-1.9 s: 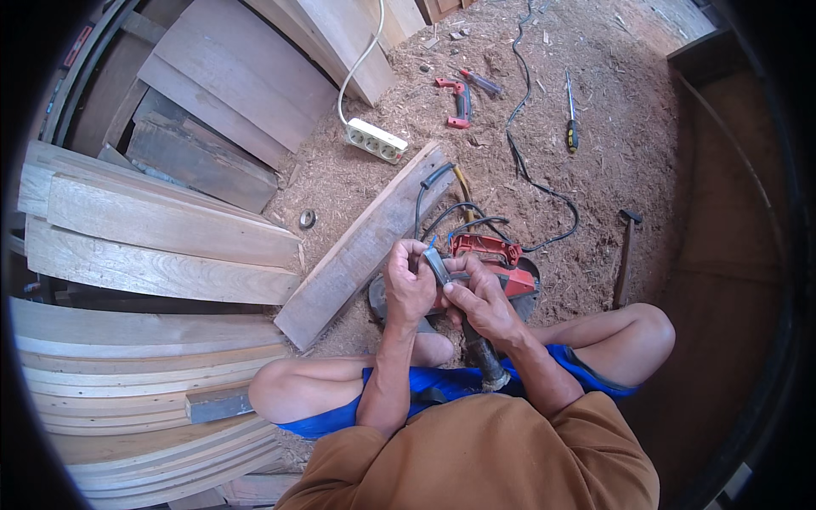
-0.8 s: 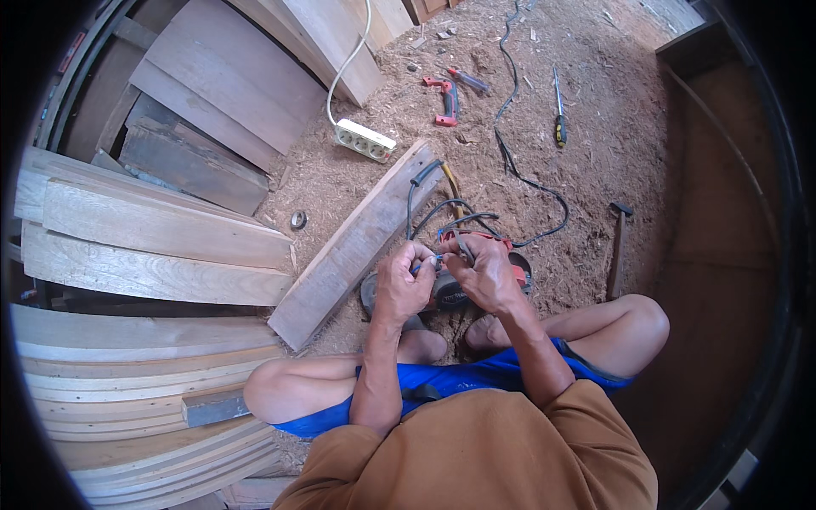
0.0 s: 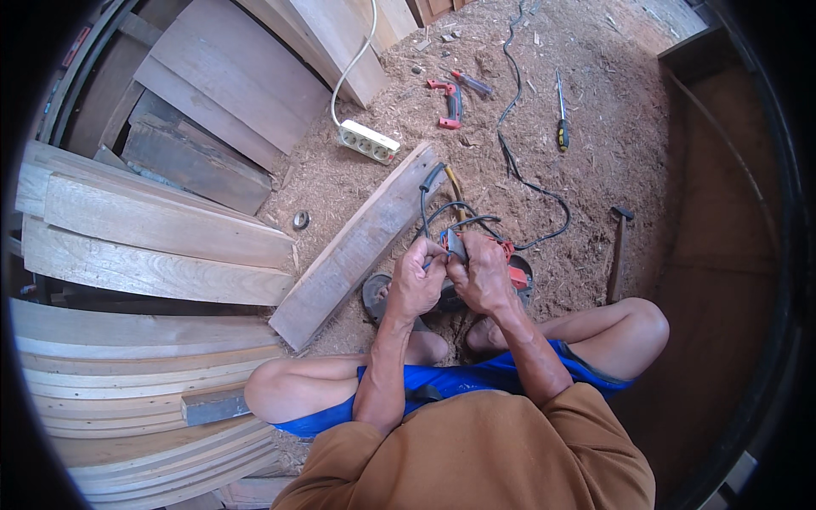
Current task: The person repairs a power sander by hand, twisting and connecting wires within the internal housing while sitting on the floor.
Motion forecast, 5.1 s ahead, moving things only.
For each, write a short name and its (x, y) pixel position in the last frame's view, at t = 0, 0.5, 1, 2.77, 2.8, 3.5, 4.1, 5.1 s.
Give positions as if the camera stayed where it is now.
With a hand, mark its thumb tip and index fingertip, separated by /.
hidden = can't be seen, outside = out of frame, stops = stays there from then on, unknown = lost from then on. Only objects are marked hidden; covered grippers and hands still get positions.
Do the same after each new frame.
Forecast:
chisel with dark handle: (456, 249) (497, 305) (494, 299) (460, 324) (460, 324) (460, 326) (457, 328) (457, 251)
left hand: (443, 257)/(444, 258) (444, 261)/(445, 261) (444, 260)/(445, 260) (428, 255)/(425, 252) (428, 254)/(425, 252) (426, 254)/(423, 252) (424, 256)/(422, 252) (441, 262)/(439, 260)
right hand: (453, 258)/(462, 249) (466, 257)/(459, 254) (468, 269)/(463, 259) (452, 291)/(434, 282) (452, 291)/(434, 282) (450, 294)/(434, 280) (447, 293)/(431, 279) (454, 268)/(460, 256)

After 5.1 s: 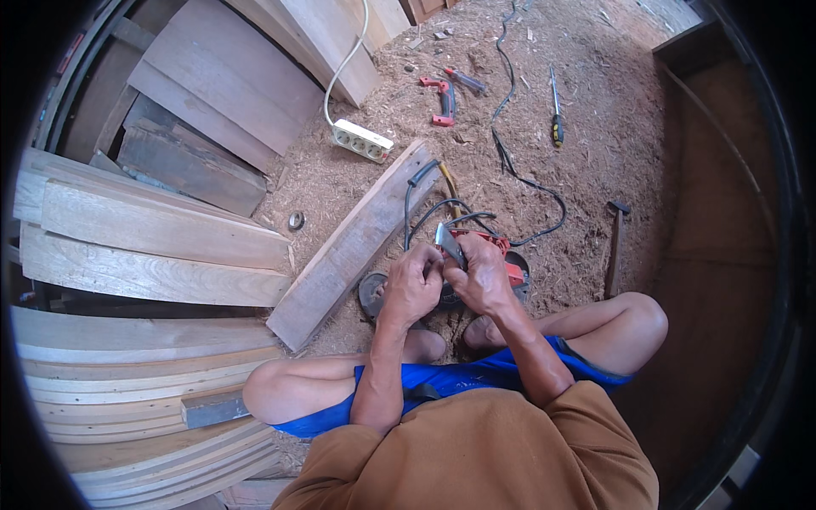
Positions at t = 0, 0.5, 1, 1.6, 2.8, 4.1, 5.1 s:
chisel with dark handle: (453, 247) (455, 244) (482, 280) (478, 275) (472, 316) (462, 311) (477, 311)
left hand: (437, 259)/(434, 257) (440, 257)/(444, 261) (444, 254)/(443, 253) (438, 257)/(438, 263) (424, 247)/(424, 246) stops
right hand: (450, 265)/(455, 253) (454, 257)/(459, 248) (458, 248)/(456, 258) (455, 245)/(452, 255) (454, 284)/(449, 247) (448, 290)/(440, 259) (459, 277)/(452, 247)

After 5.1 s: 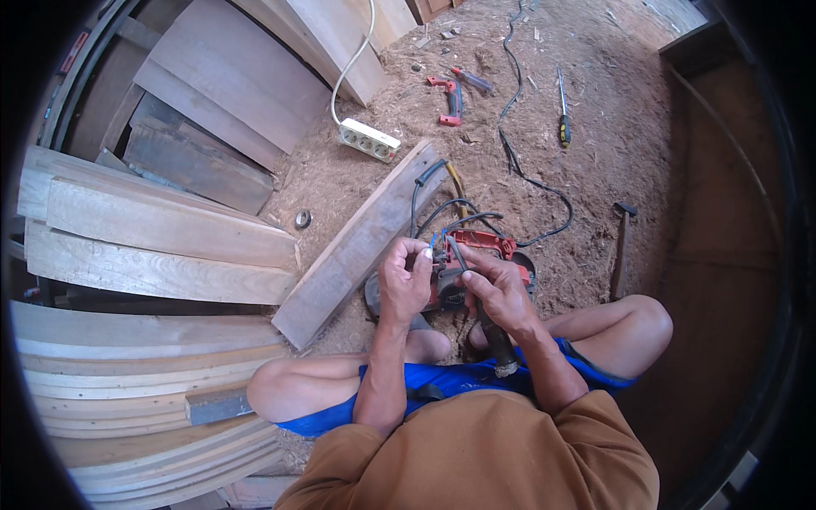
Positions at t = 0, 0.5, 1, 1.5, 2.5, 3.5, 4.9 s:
chisel with dark handle: (482, 312) (468, 316) (477, 315) (465, 250) (487, 278) (462, 251) (469, 324)
black power cord with blue wire end: (432, 242) (430, 242) (431, 242) (445, 254) (453, 261) (445, 250) (439, 244)
left hand: (427, 253)/(426, 255) (424, 251)/(427, 251) (426, 252)/(428, 253) (441, 263)/(443, 266) (448, 266)/(448, 265) (449, 261)/(451, 264) (436, 251)/(436, 252)
right hand: (464, 278)/(457, 248) (452, 289)/(442, 258) (459, 281)/(449, 258) (458, 263)/(455, 260) (463, 256)/(460, 258) (458, 260)/(468, 257) (456, 291)/(454, 255)

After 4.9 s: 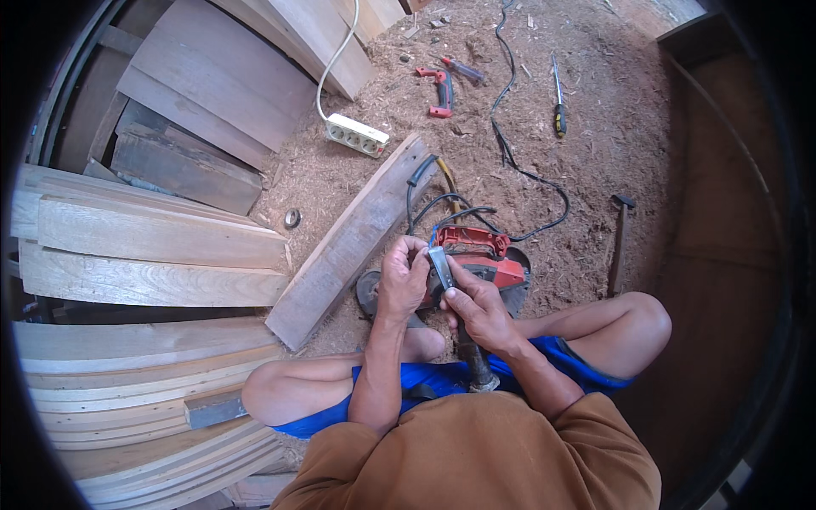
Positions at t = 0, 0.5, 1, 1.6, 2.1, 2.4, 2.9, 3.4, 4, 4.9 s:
chisel with dark handle: (462, 325) (459, 326) (461, 326) (461, 330) (461, 330) (464, 330) (463, 331) (463, 331) (477, 266) (529, 261)
black power cord with blue wire end: (430, 242) (432, 243) (433, 242) (432, 243) (432, 243) (432, 244) (432, 243) (432, 243) (440, 259) (432, 259)
left hand: (427, 249)/(427, 250) (428, 252)/(427, 254) (428, 253)/(428, 255) (428, 252)/(427, 253) (426, 253)/(425, 254) (426, 253)/(425, 256) (428, 253)/(426, 255) (427, 255)/(425, 257) (438, 262)/(436, 265) (426, 264)/(428, 266)
right hand: (448, 292)/(446, 254) (444, 292)/(437, 258) (445, 291)/(433, 260) (447, 292)/(434, 262) (445, 290)/(433, 261) (450, 287)/(436, 260) (449, 292)/(434, 263) (448, 291)/(432, 263) (457, 260)/(459, 249) (516, 224)/(516, 227)

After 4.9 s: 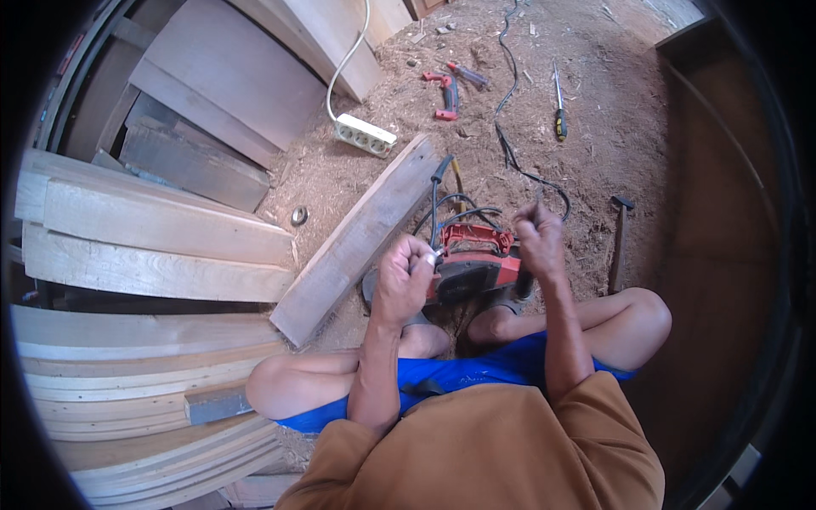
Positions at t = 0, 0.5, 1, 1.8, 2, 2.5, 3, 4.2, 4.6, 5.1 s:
chisel with dark handle: (529, 255) (550, 250) (505, 286) (484, 281) (496, 271) (484, 283) (486, 313) (465, 320) stops
left hand: (430, 257)/(432, 260) (435, 252)/(434, 253) (436, 250)/(436, 253) (448, 258)/(447, 259) (438, 254)/(439, 257) (443, 258)/(442, 259) (421, 243)/(419, 242) (435, 245)/(434, 245) stops
right hand: (516, 220)/(515, 223) (540, 208)/(540, 215) (472, 238)/(466, 236) (462, 241)/(460, 255) (468, 235)/(460, 234) (456, 257)/(456, 258) (481, 277)/(474, 273) (448, 283)/(443, 267) (445, 279)/(436, 266) (446, 278)/(434, 267)

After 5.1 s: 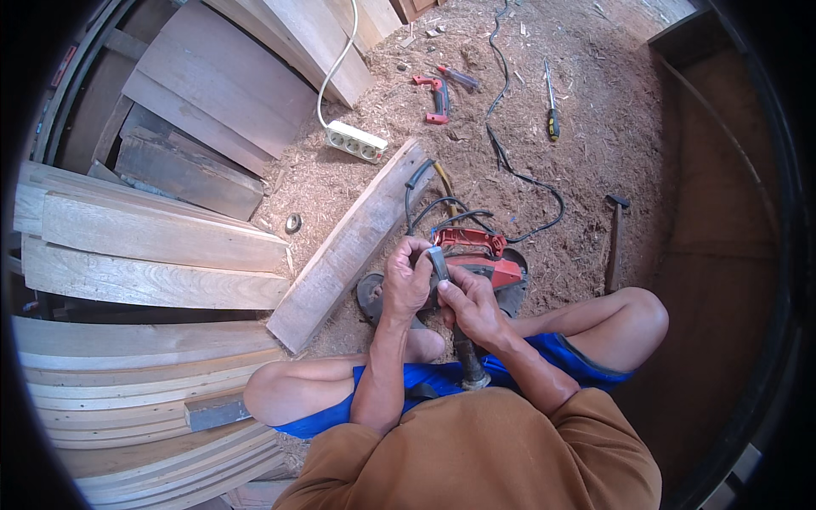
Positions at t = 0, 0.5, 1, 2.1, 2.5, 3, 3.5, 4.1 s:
chisel with dark handle: (456, 324) (461, 324) (459, 324) (463, 322) (466, 323) (468, 321) (478, 282) (478, 287)
black power cord with blue wire end: (426, 245) (430, 245) (425, 245) (423, 246) (422, 247) (423, 250) (437, 262) (442, 263)
left hand: (430, 250)/(430, 250) (432, 252)/(433, 252) (428, 249)/(431, 252) (427, 252)/(433, 258) (425, 253)/(430, 258) (426, 257)/(431, 261) (434, 266)/(437, 271) (437, 266)/(437, 266)
right hand: (441, 283)/(429, 271) (448, 280)/(434, 276) (443, 283)/(428, 268) (445, 285)/(431, 283) (444, 287)/(435, 291) (445, 285)/(440, 295) (450, 259)/(450, 254) (451, 261)/(452, 265)

